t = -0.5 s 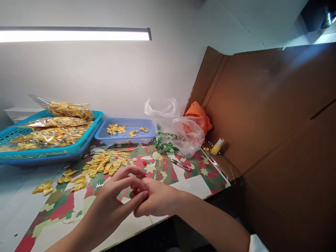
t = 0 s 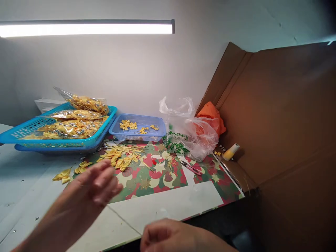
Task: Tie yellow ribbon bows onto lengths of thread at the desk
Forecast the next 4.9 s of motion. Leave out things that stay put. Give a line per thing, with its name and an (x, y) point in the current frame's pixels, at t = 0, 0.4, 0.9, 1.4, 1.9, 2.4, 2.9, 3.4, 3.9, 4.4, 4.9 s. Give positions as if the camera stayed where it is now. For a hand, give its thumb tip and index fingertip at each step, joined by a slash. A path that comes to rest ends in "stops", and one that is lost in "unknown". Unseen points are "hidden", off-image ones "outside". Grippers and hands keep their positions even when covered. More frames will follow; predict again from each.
yellow ribbon bow: (123, 163) (123, 163) (123, 163) (123, 163) (122, 167) (138, 167) (142, 165) (145, 164) (145, 166) (144, 169) (147, 169)
gold thread with needle: (124, 220) (136, 225) (124, 219) (138, 201) (140, 196) (141, 192) (148, 188) stops
left hand: (107, 168)/(114, 179) (97, 163)/(96, 176) (140, 183)/(136, 191) (128, 163)/(124, 164) (121, 174)/(119, 173) (136, 172)/(136, 174) (143, 164)/(141, 168) (144, 163)/(142, 163) (143, 166)/(143, 164) (143, 170)/(143, 167) (146, 170)/(147, 167)

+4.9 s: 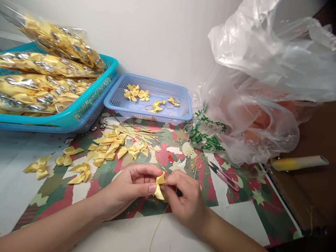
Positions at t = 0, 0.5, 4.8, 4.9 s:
yellow ribbon bow: (160, 186) (161, 183) (144, 182) (144, 182)
gold thread with needle: (159, 223) (159, 224) hidden (331, 246)
left hand: (158, 188)/(160, 175) (158, 185)/(160, 174) (92, 134)/(105, 133) (92, 134)/(104, 137)

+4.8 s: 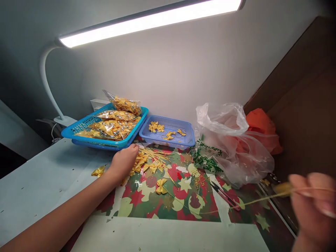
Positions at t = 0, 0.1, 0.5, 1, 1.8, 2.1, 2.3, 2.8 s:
gold thread with needle: hidden (244, 191) (174, 179) hidden hidden (175, 178) (174, 175) (197, 184)
small silver bell: hidden hidden (163, 159) (175, 178) (176, 183) hidden hidden hidden
left hand: (130, 153)/(136, 153) (130, 153)/(134, 156) (162, 159)/(162, 158) (178, 176)/(175, 177) (176, 185)/(175, 184) (175, 181)/(172, 184) (178, 183)/(175, 186) (165, 185)/(156, 184)

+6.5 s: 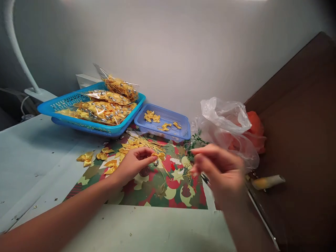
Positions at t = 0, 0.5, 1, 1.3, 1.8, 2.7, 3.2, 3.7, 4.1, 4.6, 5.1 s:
yellow ribbon bow: (158, 156) (166, 170) (166, 172) (166, 171) (165, 170) (165, 171) (165, 172) (166, 175) (165, 169) (166, 175) (165, 171)
gold thread with needle: (176, 178) (163, 184) (164, 183) (163, 183) (164, 182) (164, 183) (163, 182) (164, 184) (163, 184) (163, 186) (166, 186)
left hand: (161, 157)/(156, 158) (167, 170)/(160, 173) (168, 172)/(160, 176) (168, 171)/(160, 176) (166, 172)/(160, 175) (165, 173)/(161, 175) (162, 174)/(162, 178) (162, 177)/(162, 182) (157, 172)/(158, 176) (160, 176)/(161, 183) (157, 172)/(159, 177)
right hand: (195, 155)/(191, 157) (171, 174)/(177, 185) (170, 176)/(175, 186) (169, 177)/(174, 186) (169, 177)/(173, 185) (169, 177)/(174, 185) (170, 178)/(169, 186) (171, 176)/(168, 184) (164, 179)/(169, 162) (162, 177)/(165, 173) (183, 156)/(179, 159)

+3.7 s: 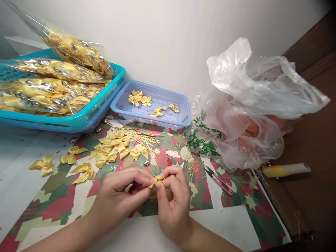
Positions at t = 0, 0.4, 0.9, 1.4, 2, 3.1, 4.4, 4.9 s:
yellow ribbon bow: (157, 181) (154, 173) (157, 180) (156, 172) (147, 167) (154, 176) (153, 180) (156, 188)
gold thread with needle: (153, 196) (153, 193) (153, 197) (152, 208) (323, 96) hidden hidden hidden
left hand: (151, 184)/(151, 192) (144, 177)/(146, 182) (149, 183)/(150, 190) (145, 176)/(148, 181) (144, 168)/(143, 170) (154, 180)/(154, 174) (153, 177)/(147, 178) (157, 186)/(151, 183)
right hand: (163, 182)/(158, 195) (153, 189)/(159, 164) (150, 187)/(156, 176) (177, 159)/(172, 162) unknown

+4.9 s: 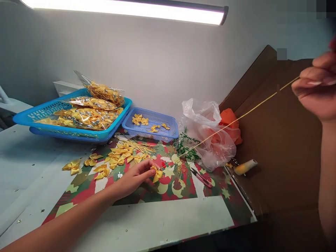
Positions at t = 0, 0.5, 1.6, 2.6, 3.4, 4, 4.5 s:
yellow ribbon bow: (157, 174) (155, 174) (158, 189) (159, 189) (145, 214) (130, 221) (129, 226)
gold thread with needle: hidden (228, 113) (218, 121) (217, 122) (195, 121) (155, 179) (139, 180)
small silver bell: hidden (157, 167) (156, 187) hidden (144, 215) hidden hidden
left hand: (158, 170)/(153, 174) (158, 170)/(147, 171) (157, 187)/(155, 186) (163, 194)/(158, 189) (148, 222)/(148, 206) (120, 244)/(135, 218) (113, 250)/(134, 225)

